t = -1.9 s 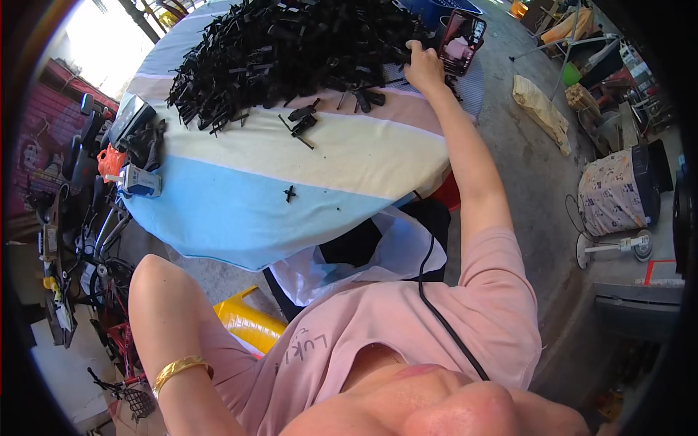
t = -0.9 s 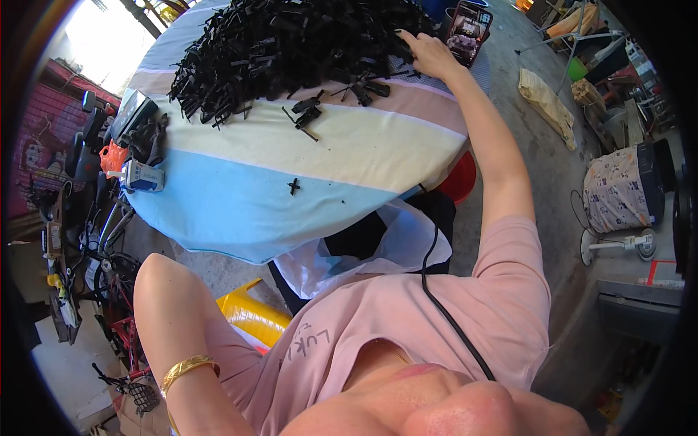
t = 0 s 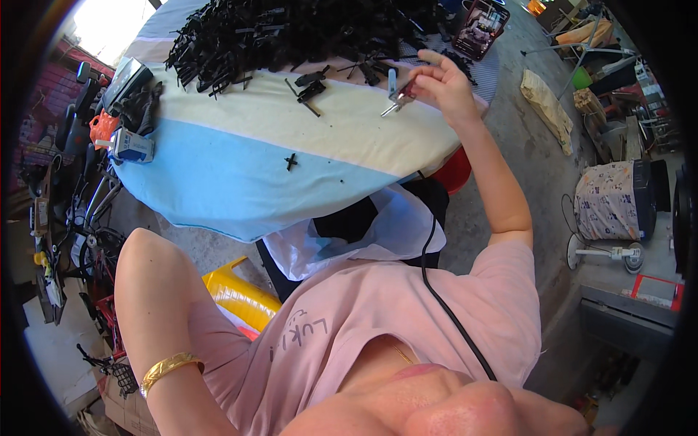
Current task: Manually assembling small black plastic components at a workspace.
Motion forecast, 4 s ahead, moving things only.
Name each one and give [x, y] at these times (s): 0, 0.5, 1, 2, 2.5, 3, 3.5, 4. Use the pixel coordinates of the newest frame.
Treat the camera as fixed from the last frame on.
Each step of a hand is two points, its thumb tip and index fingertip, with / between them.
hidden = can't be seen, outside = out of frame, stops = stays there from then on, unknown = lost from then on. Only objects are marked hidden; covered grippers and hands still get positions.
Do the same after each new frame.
small metal trimming tool with light-blue handle: [395, 94] [402, 96] [396, 93] [305, 99] [320, 83] [331, 78] [337, 99] [338, 100]
black plastic component: [311, 92] [311, 92] [311, 92] [299, 98] [304, 83] [293, 81] stops
right hand: [422, 75]/[421, 53] [410, 113]/[399, 102] [408, 78]/[411, 76] [315, 102]/[311, 94] [315, 89]/[317, 77] [317, 79]/[313, 65] [311, 82]/[305, 85] [310, 86]/[309, 95]

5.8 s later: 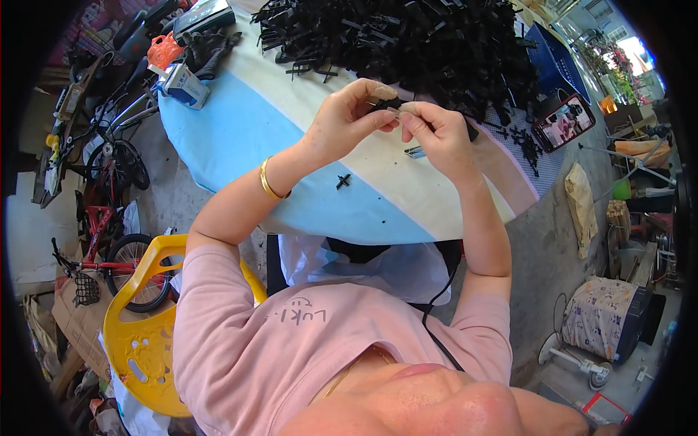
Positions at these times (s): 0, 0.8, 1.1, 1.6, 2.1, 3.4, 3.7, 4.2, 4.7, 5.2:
small metal trimming tool with light-blue handle: [412, 144] [351, 187] [398, 164] [461, 163] [441, 129] [413, 133] [417, 149] [417, 135] [423, 147] [418, 142]
black plastic component: [388, 104] [366, 78] [389, 143] [384, 156] stops
black plastic component: [401, 105] [401, 105] [401, 105] [404, 106] [414, 118] [388, 101] [383, 102] [391, 112] [399, 126] [395, 101]
left hand: [389, 114]/[391, 97] [366, 83]/[374, 66] [388, 146]/[401, 131] [395, 109]/[401, 92] [400, 119]/[399, 112] [393, 116]/[396, 92] [390, 114]/[389, 94] [398, 119]/[403, 70] [380, 134]/[397, 116] [396, 114]/[388, 100]
right hand: [406, 116]/[399, 118] [354, 187]/[351, 169] [344, 196]/[349, 186] [463, 169]/[472, 168] [430, 131]/[430, 118] [403, 111]/[399, 120] [397, 110]/[389, 116] [402, 107]/[405, 93] [415, 119]/[404, 104] [412, 110]/[405, 112]

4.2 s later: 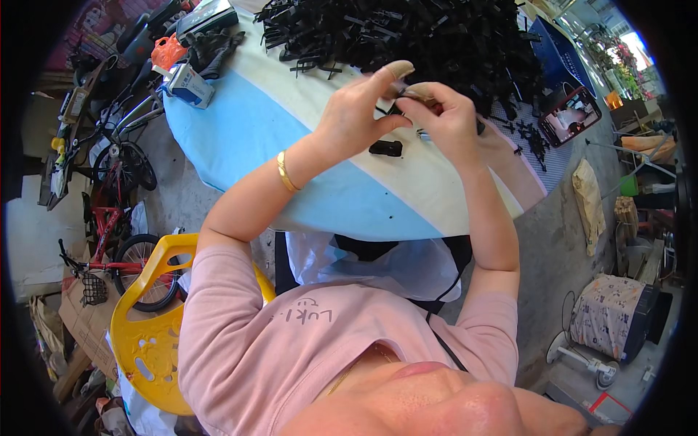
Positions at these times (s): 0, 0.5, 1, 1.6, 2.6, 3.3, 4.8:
small metal trimming tool with light-blue handle: [422, 131] [428, 142] [423, 137] [422, 140] [421, 143] [419, 135] [429, 143]
black plastic component: [395, 107] [403, 120] [399, 96] [396, 101] [371, 190] stops
black plastic component: hidden hidden hidden hidden [402, 113] [385, 92] [405, 117]
left hand: [403, 114]/[406, 64] [384, 129]/[401, 112] [401, 109]/[392, 95] [401, 115]/[397, 100] [407, 141]/[423, 86] [398, 109]/[400, 84] [402, 113]/[403, 113]
right hand: [407, 102]/[409, 89] [420, 114]/[408, 99] [417, 105]/[410, 108] [409, 112]/[404, 118] [414, 101]/[405, 99] [408, 102]/[395, 99] [417, 115]/[409, 100]

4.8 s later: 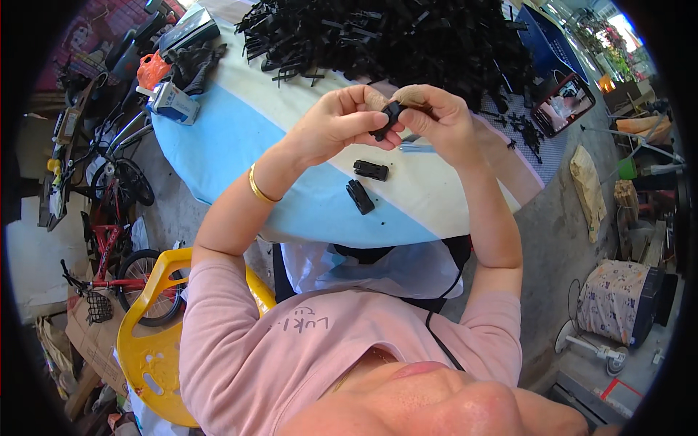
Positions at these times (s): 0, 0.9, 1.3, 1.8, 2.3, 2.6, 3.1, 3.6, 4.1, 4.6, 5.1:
small metal trimming tool with light-blue handle: [414, 145] [410, 139] [469, 115] [413, 124] [419, 144] [416, 147] [403, 102] [423, 144] [417, 149] [414, 151] [459, 107]
black plastic component: [387, 120] [376, 104] [390, 162] stops
black plastic component: [463, 120] [463, 120] [465, 118] [389, 123] [379, 102] [377, 103] [372, 88] [389, 114] [376, 102] [371, 107] [407, 184]
left hand: [384, 116]/[386, 115] [386, 115]/[382, 101] [393, 171]/[403, 150] [380, 104]/[406, 112] [388, 116]/[386, 91] [385, 115]/[379, 97] [366, 88]/[372, 68] [389, 122]/[401, 93] [385, 118]/[389, 88] [382, 121]/[381, 97] [400, 172]/[414, 139]
right hand: [400, 117]/[392, 102] [394, 112]/[392, 118] [466, 125]/[476, 113] [408, 124]/[398, 107] [398, 110]/[395, 114] [393, 111]/[386, 117] [391, 109]/[392, 104] [396, 117]/[404, 106] [395, 109]/[388, 114] [389, 113]/[380, 115] [462, 113]/[466, 101]

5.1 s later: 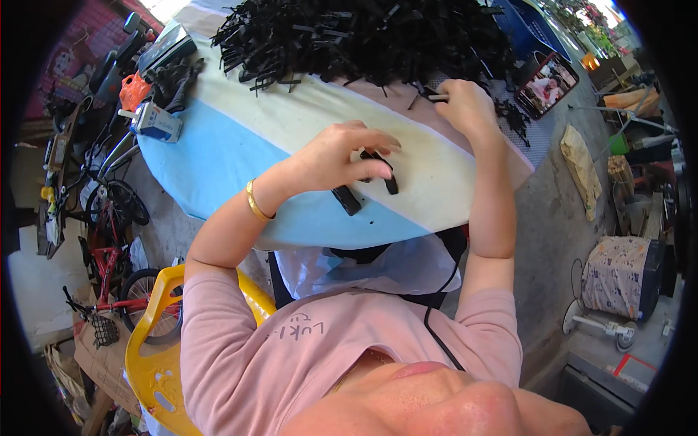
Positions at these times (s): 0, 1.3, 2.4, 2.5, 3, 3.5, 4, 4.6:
small metal trimming tool with light-blue handle: [440, 98] [392, 146] [395, 150] [395, 148] [394, 137] [400, 136] [414, 100] [391, 126]
black plastic component: [438, 96] [348, 108] [367, 134] [369, 129] [356, 102] [352, 108] [369, 166] [369, 166]
black plastic component: hidden hidden hidden hidden hidden hidden [398, 98] [347, 98]
left hand: [383, 170]/[394, 136] [359, 117]/[353, 93] [351, 156]/[365, 127] [361, 137]/[364, 129] [360, 115]/[358, 96] [366, 119]/[361, 98] [380, 157]/[381, 110] [363, 116]/[360, 85]
right hand: [442, 104]/[446, 91] [369, 110]/[362, 116] [382, 122]/[369, 111] [380, 125]/[369, 109] [374, 107]/[373, 110] [386, 104]/[384, 105] [409, 113]/[408, 97] [375, 95]/[365, 97]

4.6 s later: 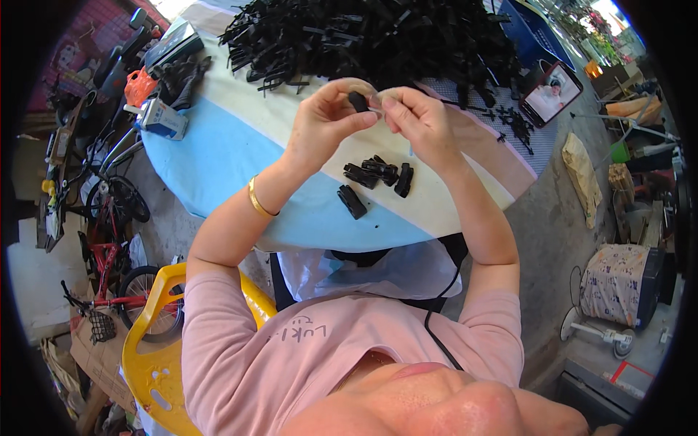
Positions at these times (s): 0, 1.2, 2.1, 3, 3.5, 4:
small metal trimming tool with light-blue handle: [399, 131] [383, 114] [398, 143] [417, 112] [399, 136] [402, 148]
black plastic component: [358, 101] [368, 117] [364, 108] [380, 194] stops
black plastic component: hidden hidden hidden [398, 98] [352, 101] [370, 107]
left hand: [372, 120]/[370, 89] [381, 138]/[373, 81] [372, 122]/[366, 102] [384, 185]/[393, 165] [366, 111]/[359, 85] [370, 127]/[372, 80]
right hand: [385, 100]/[374, 101] [374, 124]/[377, 112] [384, 114]/[379, 116] [395, 112]/[385, 100] [374, 109]/[373, 100] [366, 122]/[378, 121]

